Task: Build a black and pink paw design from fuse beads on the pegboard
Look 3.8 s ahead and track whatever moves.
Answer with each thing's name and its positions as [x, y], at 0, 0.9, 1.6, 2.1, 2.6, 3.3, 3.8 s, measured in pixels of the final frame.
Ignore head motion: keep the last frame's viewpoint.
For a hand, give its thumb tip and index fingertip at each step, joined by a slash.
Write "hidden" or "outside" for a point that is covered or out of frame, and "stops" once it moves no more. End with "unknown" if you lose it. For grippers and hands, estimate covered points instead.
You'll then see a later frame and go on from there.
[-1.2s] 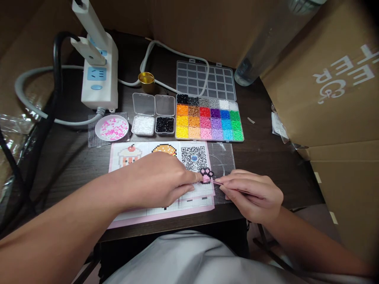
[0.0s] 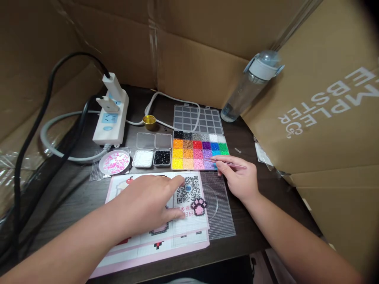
pink tweezers: [227, 163] [228, 174] [222, 199] [221, 201] [221, 200] [222, 199] [227, 178]
right hand: [215, 162]/[212, 159] [213, 176]/[210, 175] [209, 211]/[202, 210] [209, 212]/[203, 212] [209, 211]/[204, 210] [208, 210]/[203, 209] [217, 180]/[214, 178]

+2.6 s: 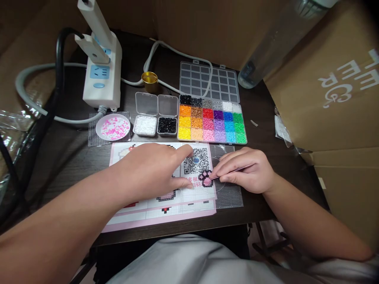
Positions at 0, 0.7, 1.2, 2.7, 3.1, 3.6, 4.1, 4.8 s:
pink tweezers: [233, 171] [234, 171] [242, 149] [239, 135] stops
right hand: [218, 182]/[213, 181] [217, 181]/[212, 180] [229, 151]/[225, 148] [225, 134]/[220, 133] stops

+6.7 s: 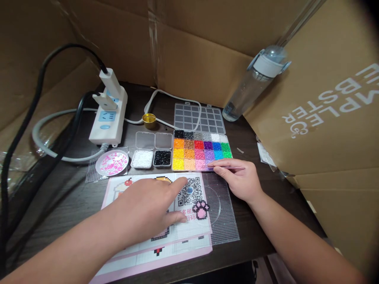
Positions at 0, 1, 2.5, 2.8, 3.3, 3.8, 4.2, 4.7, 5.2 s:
pink tweezers: [226, 167] [233, 184] [235, 192] [250, 201] [236, 212] [236, 212] [235, 211] [237, 206] [227, 164]
left hand: [182, 215]/[182, 187] [195, 182]/[191, 196] [205, 189]/[197, 199] [201, 192]/[189, 209] [195, 229]/[184, 224] [187, 227]/[182, 222] [189, 228]/[182, 223] [189, 230]/[181, 224] [187, 215]/[182, 208]
right hand: [213, 167]/[210, 165] [229, 190]/[225, 188] [230, 197]/[227, 192] [238, 205]/[238, 203] [224, 217]/[221, 219] [222, 216]/[217, 217] [222, 215]/[216, 216] [228, 210]/[226, 209] [214, 162]/[209, 160]

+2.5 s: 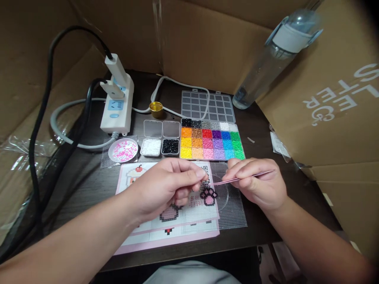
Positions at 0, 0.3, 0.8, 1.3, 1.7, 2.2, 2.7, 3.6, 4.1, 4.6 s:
pink tweezers: [244, 178] [260, 189] [244, 199] [244, 199] [243, 198] [245, 193] [235, 152] stops
left hand: [213, 175]/[204, 184] [208, 178]/[196, 194] [202, 213]/[191, 208] [194, 211]/[189, 206] [196, 211]/[189, 207] [196, 213]/[189, 207] [194, 200]/[189, 194] [191, 201]/[191, 179] stops
right hand: [239, 183]/[236, 179] [247, 192]/[247, 190] [231, 203]/[228, 205] [229, 202]/[224, 203] [229, 201]/[223, 202] [235, 197]/[234, 195] [222, 150]/[217, 148] [220, 155]/[216, 153] stops

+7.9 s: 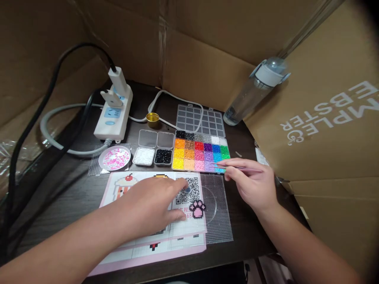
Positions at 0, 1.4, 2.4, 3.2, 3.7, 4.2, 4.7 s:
pink tweezers: [238, 167] [226, 167] [233, 218] [233, 218] [233, 219] [242, 183] [224, 168]
right hand: [224, 167]/[221, 164] [213, 164]/[210, 163] [218, 220]/[214, 220] [218, 219]/[213, 220] [218, 218]/[213, 219] [228, 182]/[224, 180] [214, 167]/[211, 166]

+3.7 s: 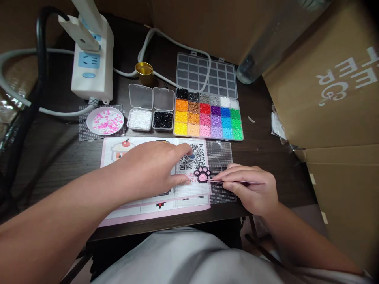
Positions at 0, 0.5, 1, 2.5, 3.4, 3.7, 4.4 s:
pink tweezers: [238, 182] [254, 146] [232, 131] [232, 131] [239, 183] stops
right hand: [221, 182]/[216, 183] [236, 146]/[231, 144] [220, 130]/[216, 129] [219, 128]/[214, 128] [224, 181]/[220, 183] stops

